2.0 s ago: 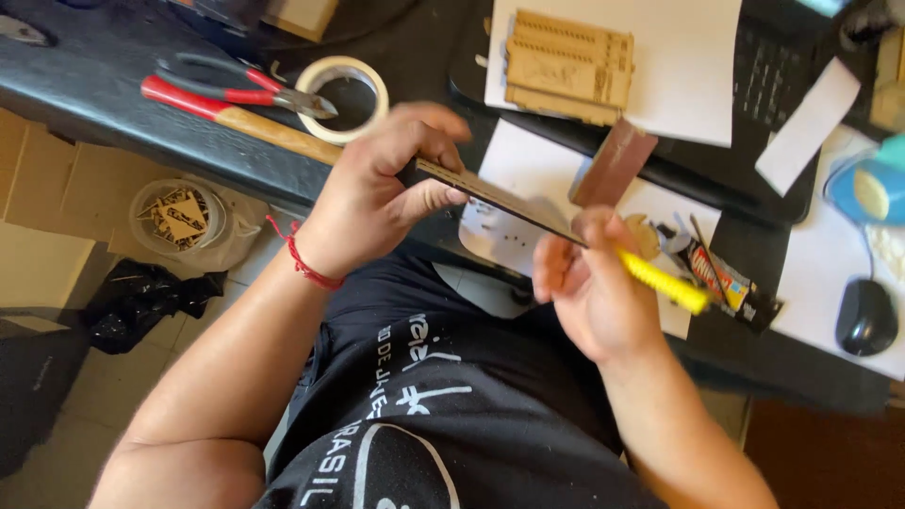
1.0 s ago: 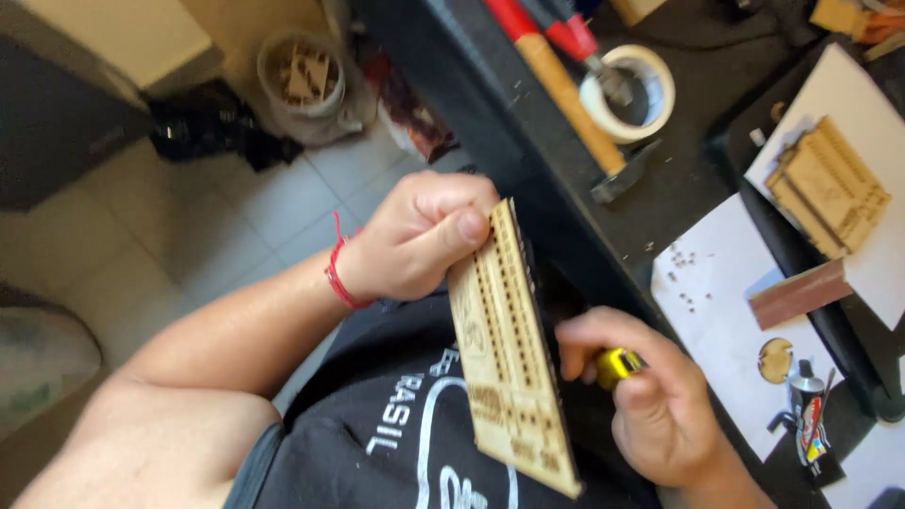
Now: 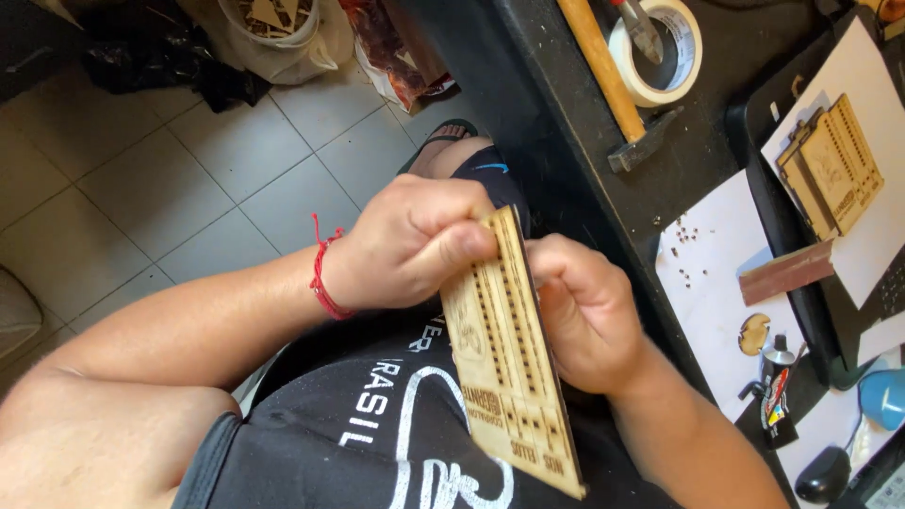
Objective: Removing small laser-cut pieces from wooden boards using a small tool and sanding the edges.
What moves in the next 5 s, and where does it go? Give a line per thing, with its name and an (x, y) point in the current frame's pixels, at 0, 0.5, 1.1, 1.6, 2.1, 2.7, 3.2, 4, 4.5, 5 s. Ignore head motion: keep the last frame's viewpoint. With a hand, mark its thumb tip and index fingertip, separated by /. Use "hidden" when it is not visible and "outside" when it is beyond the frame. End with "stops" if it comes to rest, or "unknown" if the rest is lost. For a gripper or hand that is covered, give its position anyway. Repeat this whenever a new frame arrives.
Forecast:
engraved wooden scoreboard with rows of holes: (506, 351) (499, 371) (515, 386) (520, 389) (518, 377) (518, 378) (542, 184) (441, 149) stops
yellow craft knife: (572, 297) (558, 219) hidden hidden (627, 364) (567, 277) (715, 272) (539, 187) (540, 195) (532, 198)
left hand: (492, 248)/(486, 261) (488, 272)/(488, 268) (516, 301)/(495, 282) (521, 302)/(497, 279) (518, 290)/(503, 277) (508, 301)/(513, 277) (536, 252)/(511, 192) (442, 214)/(433, 200) (440, 227)/(427, 210) (440, 220)/(423, 213)
right hand: (542, 288)/(504, 288) (561, 214)/(532, 221) (569, 272)/(567, 262) (572, 268)/(570, 257) (612, 349)/(600, 335) (577, 283)/(574, 268) (695, 265)/(689, 251) (528, 203)/(521, 187) (528, 205)/(524, 199) (523, 210)/(520, 199)

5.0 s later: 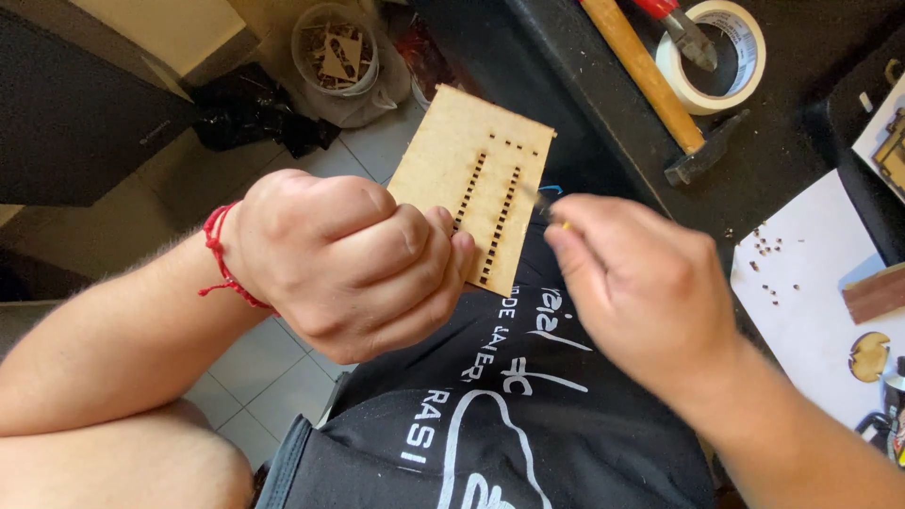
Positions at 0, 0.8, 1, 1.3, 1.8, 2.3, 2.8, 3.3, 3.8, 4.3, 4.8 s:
engraved wooden scoreboard with rows of holes: (468, 189) (480, 190) (482, 178) (474, 180) (515, 222) (513, 287) (604, 374) (584, 362) (705, 274) (767, 264) (747, 300)
yellow craft knife: (568, 226) (544, 296) (550, 315) (531, 336) (716, 276) (689, 437) (751, 488) (651, 373) (782, 362) (793, 365) (789, 395)
left hand: (467, 259)/(453, 252) (455, 235)/(444, 230) (463, 231)/(454, 224) (464, 233)/(449, 225) (450, 243)/(431, 202) (366, 201)/(428, 211) (459, 338)/(366, 257) (584, 348)/(594, 331) (543, 251)/(456, 247) (703, 280)/(754, 267) (726, 325)/(728, 311)
right hand: (560, 238)/(556, 228) (528, 299)/(535, 279) (541, 316)/(549, 291) (539, 324)/(537, 300) (683, 251)/(689, 221) (593, 382)/(614, 361) (665, 420)/(639, 384) (589, 352)/(655, 384) (792, 294)/(751, 282) (841, 290)/(783, 266) (876, 296)/(733, 320)

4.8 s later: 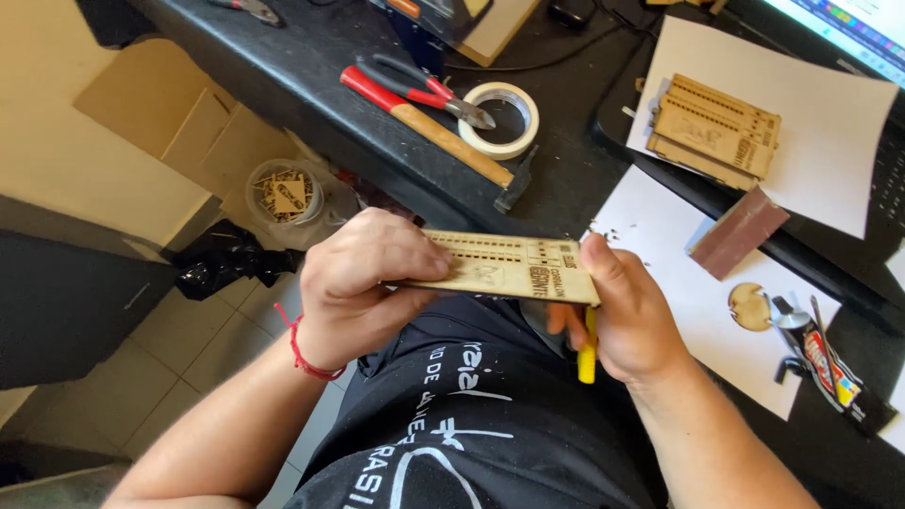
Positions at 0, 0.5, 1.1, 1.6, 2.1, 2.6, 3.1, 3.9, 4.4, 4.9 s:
engraved wooden scoreboard with rows of holes: (495, 267) (463, 360) (452, 405) (436, 407) (434, 407) (444, 407) (435, 392) (430, 374) (416, 316) (416, 321)
yellow craft knife: (587, 336) (561, 407) (513, 331) (527, 417) (579, 433) (509, 327) (559, 408) (560, 343) (504, 357) (512, 371)
left hand: (444, 282)/(446, 273) (462, 259)/(438, 293) (467, 302)/(457, 321) (452, 305)/(442, 325) (454, 310)/(442, 326) (458, 309)/(451, 327) (446, 303)/(433, 329) (456, 350)/(462, 245) (243, 254)/(268, 173) (330, 457)/(366, 379)
right hand: (593, 238)/(541, 293) (534, 441)/(536, 403) (514, 331)/(498, 316) (523, 415)/(511, 397) (562, 478)/(528, 461) (511, 320)/(495, 318) (544, 428)/(522, 444) (545, 370)/(522, 321) (455, 360)/(439, 341) (452, 375)/(464, 372)

